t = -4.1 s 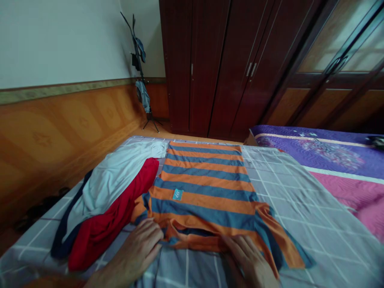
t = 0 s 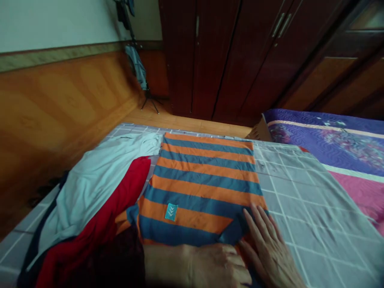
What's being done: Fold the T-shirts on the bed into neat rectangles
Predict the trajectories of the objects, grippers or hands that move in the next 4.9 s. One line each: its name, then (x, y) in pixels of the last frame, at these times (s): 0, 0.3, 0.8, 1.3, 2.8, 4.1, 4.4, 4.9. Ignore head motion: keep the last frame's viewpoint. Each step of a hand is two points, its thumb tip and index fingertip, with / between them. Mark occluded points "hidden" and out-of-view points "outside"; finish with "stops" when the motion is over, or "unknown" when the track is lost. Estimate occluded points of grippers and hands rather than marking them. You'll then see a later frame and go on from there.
orange and blue striped T-shirt: (204, 196) (208, 201) (208, 195) (210, 187) (210, 185) (207, 191) stops
left hand: outside (157, 205)/(163, 203) (113, 215)/(113, 221) (142, 186)/(144, 189) (147, 171)/(149, 170) (108, 221)/(108, 219) (102, 246)/(99, 233) (127, 247)/(128, 234)
right hand: (241, 239)/(243, 213) (226, 246)/(225, 216) (150, 227)/(150, 198) (154, 213)/(153, 193) (156, 209)/(157, 192) (149, 254)/(138, 222) (148, 260)/(137, 224) (148, 244)/(143, 213)

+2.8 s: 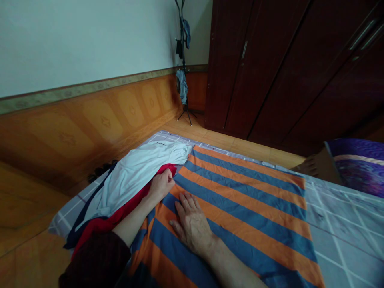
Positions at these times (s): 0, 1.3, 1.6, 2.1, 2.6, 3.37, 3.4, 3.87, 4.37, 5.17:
orange and blue striped T-shirt: (234, 216) (229, 222) (229, 224) (232, 223) (232, 223) (231, 224) (231, 224) (231, 224) (238, 224) (237, 227)
left hand: (171, 179)/(172, 178) (131, 215)/(131, 212) (121, 236)/(122, 223) (139, 249)/(142, 235) (138, 233)/(141, 230) (131, 244)/(138, 223) (127, 238)/(134, 222) (129, 235)/(129, 228) (174, 278)/(179, 249) outside
right hand: (171, 221)/(175, 203) (155, 267)/(153, 227) (153, 273)/(152, 228) (157, 255)/(159, 220) unknown

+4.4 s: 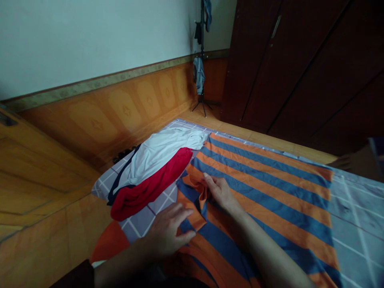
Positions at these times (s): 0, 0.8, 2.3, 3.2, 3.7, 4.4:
orange and blue striped T-shirt: (252, 204) (251, 207) (250, 202) (230, 213) (224, 214) (220, 211)
left hand: (193, 235)/(197, 215) (174, 250)/(187, 243) (189, 181)/(186, 178) (197, 232)/(210, 201) (197, 228)/(209, 200) (197, 227)/(211, 201)

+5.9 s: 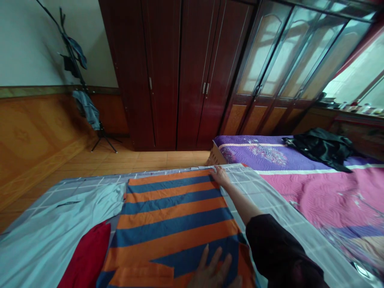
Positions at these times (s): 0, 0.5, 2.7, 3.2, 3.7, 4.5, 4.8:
orange and blue striped T-shirt: (175, 228) (175, 225) (169, 240) (169, 240) (169, 240) (187, 277) (187, 251)
right hand: (209, 173)/(211, 168) (210, 164)/(212, 162) (120, 199)/(129, 180) (204, 234)/(198, 210) outside outside outside

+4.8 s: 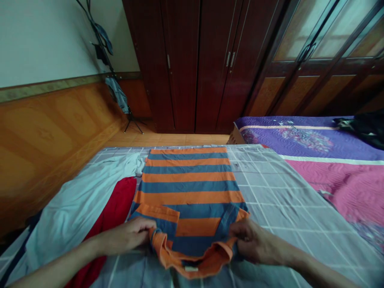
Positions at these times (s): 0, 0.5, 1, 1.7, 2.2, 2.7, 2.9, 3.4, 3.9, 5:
orange and blue striped T-shirt: (191, 204) (191, 174) (190, 173) (199, 223) (198, 222) (198, 218) (198, 218) (194, 219) stops
left hand: (157, 234)/(158, 248) (169, 150)/(169, 153) (151, 183)/(149, 173) (131, 269)/(144, 242) (170, 187)/(167, 190) (166, 186)/(164, 187) (167, 192)/(166, 186) (178, 209)/(181, 207) (183, 228)/(188, 227) (188, 214)/(186, 189)
right hand: (238, 248)/(232, 257) (210, 148)/(211, 155) (233, 182)/(235, 172) (279, 239)/(268, 227) (229, 186)/(233, 187) (223, 177)/(223, 176) (225, 179)/(223, 174) (224, 176)/(222, 174) (220, 173)/(220, 176) (198, 202)/(197, 182)

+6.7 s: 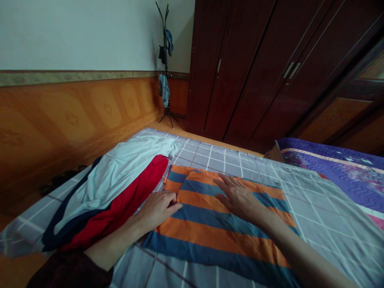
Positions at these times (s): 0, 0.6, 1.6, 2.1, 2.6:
orange and blue striped T-shirt: (221, 218) (217, 212) (223, 220) (217, 223) (233, 221)
left hand: (180, 204)/(173, 207) (177, 203)/(170, 211) (197, 244)/(201, 231) (243, 212)/(240, 213) (271, 196)/(269, 199)
right hand: (218, 194)/(213, 181) (194, 170)/(192, 173) (219, 212)/(217, 192) (268, 278)/(263, 245) outside

